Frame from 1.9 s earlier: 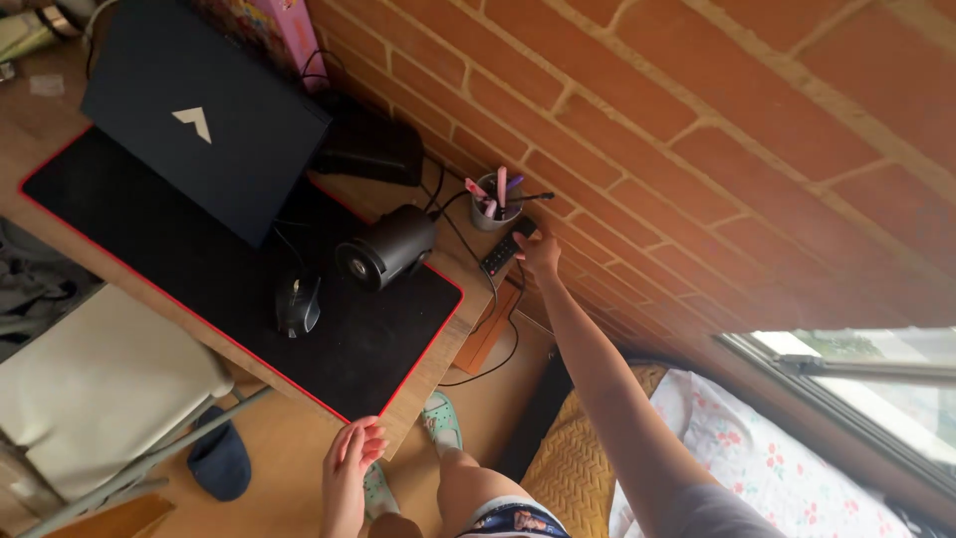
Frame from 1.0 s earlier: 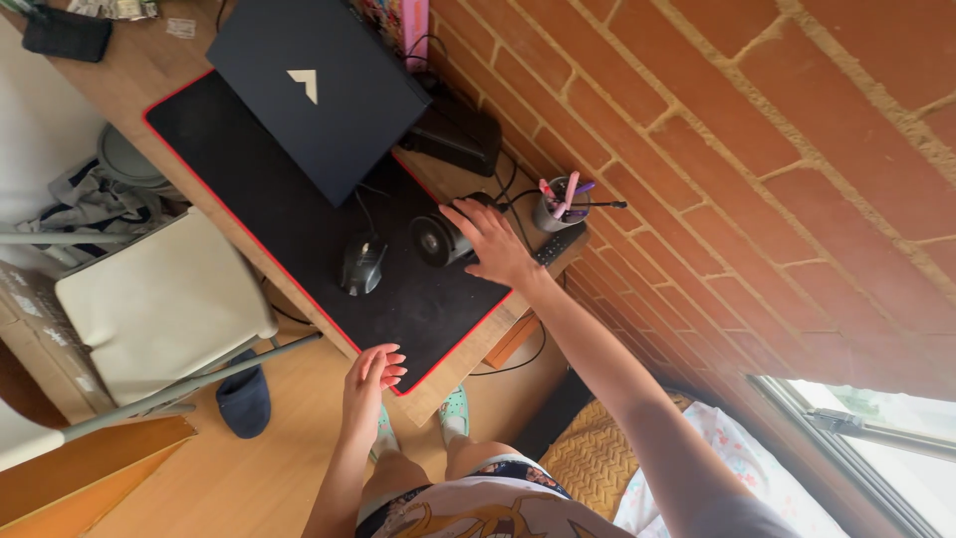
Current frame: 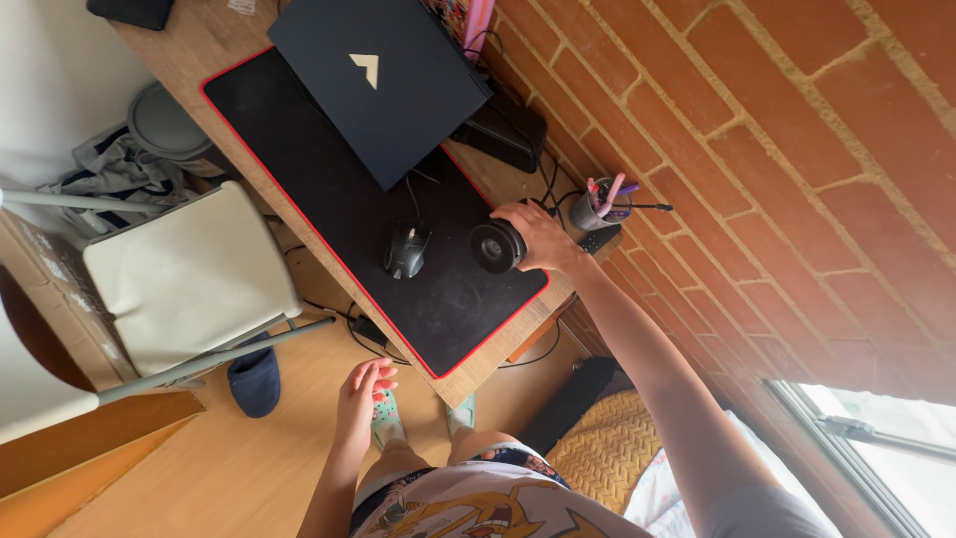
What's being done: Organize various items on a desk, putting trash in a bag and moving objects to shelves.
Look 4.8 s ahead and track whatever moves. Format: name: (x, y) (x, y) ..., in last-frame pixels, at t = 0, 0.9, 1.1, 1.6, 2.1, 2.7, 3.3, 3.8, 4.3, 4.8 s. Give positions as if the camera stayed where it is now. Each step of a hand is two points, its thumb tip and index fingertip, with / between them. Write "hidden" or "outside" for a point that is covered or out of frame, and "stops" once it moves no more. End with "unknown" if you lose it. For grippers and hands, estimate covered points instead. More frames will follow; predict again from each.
black rectangular case: (503, 131) (503, 131) (503, 131) (503, 131) (495, 125) (513, 153) (523, 143) stops
black ergonomic mouse: hidden hidden hidden hidden (473, 81) (473, 81) (473, 81) (485, 68) (493, 60) (529, 92)
left hand: (374, 367)/(386, 362) (368, 337)/(379, 331) (362, 313)/(375, 308) (369, 262)/(373, 260) (340, 200)/(346, 196) (330, 233)/(338, 234) (320, 243)/(328, 246) (322, 255)/(333, 257) (325, 258)/(336, 260) (347, 262)/(358, 266)
right hand: (516, 269)/(493, 215) (528, 286)/(517, 218) (531, 286)/(513, 223) (515, 272)/(510, 230) (484, 160)/(503, 90) (494, 186)/(538, 139) (510, 134)/(524, 100) (471, 93)/(463, 84) (492, 64)/(505, 39) (538, 74)/(537, 72)

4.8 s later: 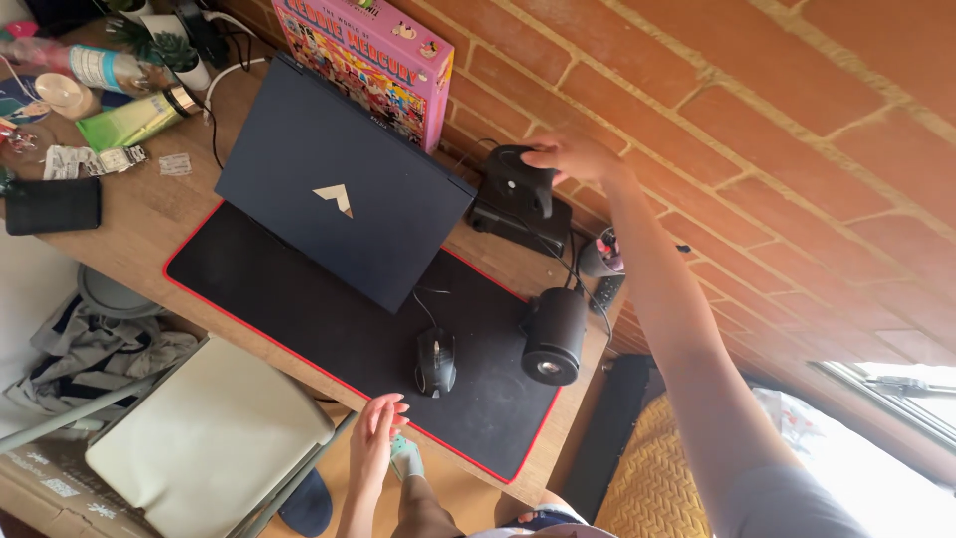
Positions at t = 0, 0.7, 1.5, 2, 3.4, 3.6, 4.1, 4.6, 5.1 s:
black ergonomic mouse: (520, 178) (380, 372) (434, 526) outside (224, 261) (168, 288) (155, 320) (139, 325) (139, 317)
cartoon-print zip case: hidden hidden hidden hidden (186, 226) (186, 226) (242, 199) (276, 178) (247, 196)
left hand: (389, 402)/(398, 398) (356, 376)/(350, 336) (380, 532)/(407, 475) outside/(303, 503) (176, 316)/(191, 306) (164, 286)/(174, 283) (149, 324)/(176, 302) (140, 330)/(158, 306) (139, 321)/(158, 297)
right hand: (526, 161)/(518, 152) (372, 389)/(391, 346) outside/(433, 500) outside/(323, 511) (217, 266)/(254, 250) (183, 287)/(201, 268) (206, 208)/(238, 174) (230, 189)/(251, 155) (220, 218)/(234, 183)

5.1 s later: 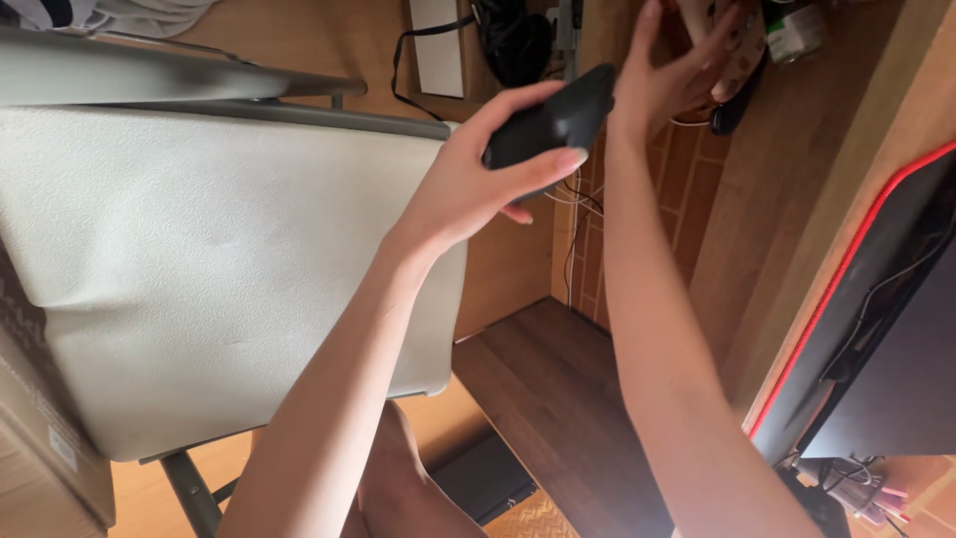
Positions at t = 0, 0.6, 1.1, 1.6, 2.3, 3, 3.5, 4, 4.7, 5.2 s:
black ergonomic mouse: (550, 127) (635, 119) (656, 46) (662, 60) hidden hidden hidden hidden hidden hidden
green lotion tube: outside outside outside outside outside outside outside outside outside (910, 148)
left hand: (574, 161)/(559, 90) (626, 95)/(605, 69) (613, 78)/(606, 52) (492, 191)/(507, 172) outside (817, 440)/(780, 398) outside outside outside (879, 101)/(858, 80)
right hand: (654, 16)/(744, 11) (617, 163)/(684, 63) (660, 71)/(695, 44) (608, 125)/(683, 136) outside (913, 389)/outside (836, 268)/(910, 221) (894, 140)/outside (949, 143)/(948, 100) outside/(935, 112)

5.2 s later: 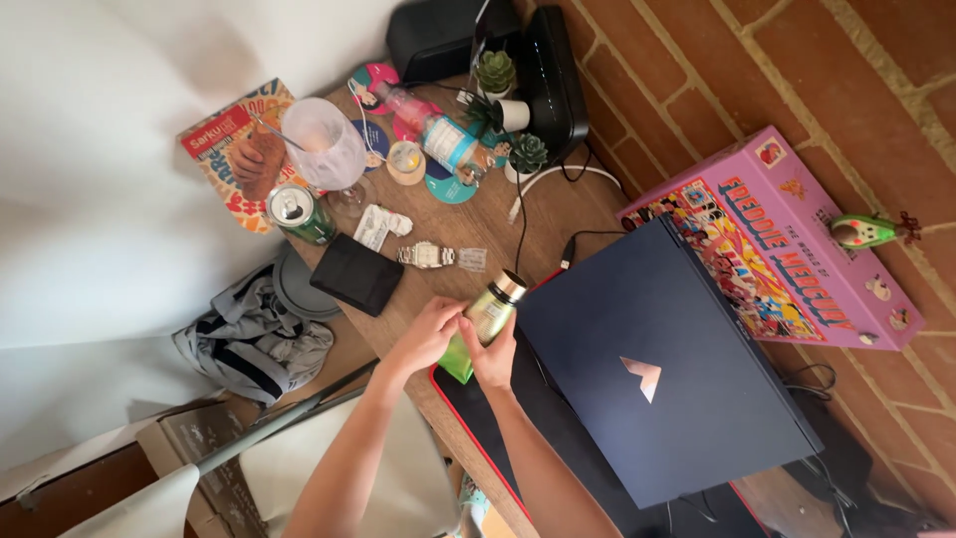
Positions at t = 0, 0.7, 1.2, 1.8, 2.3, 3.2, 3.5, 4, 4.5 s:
green lotion tube: (481, 324) (488, 304) (478, 316) (476, 441) outside outside outside outside outside
clear bottle with blue label: (444, 139) (454, 144) (467, 205) (374, 473) outside outside outside outside outside
left hand: (458, 317)/(463, 304) (450, 107)/(362, 90) (503, 216)/(449, 173) (412, 495)/(387, 438) outside outside outside outside outside
right hand: (464, 319)/(490, 302) (460, 317)/(495, 302) (460, 318)/(500, 303) (464, 444)/(478, 378) outside outside outside outside outside

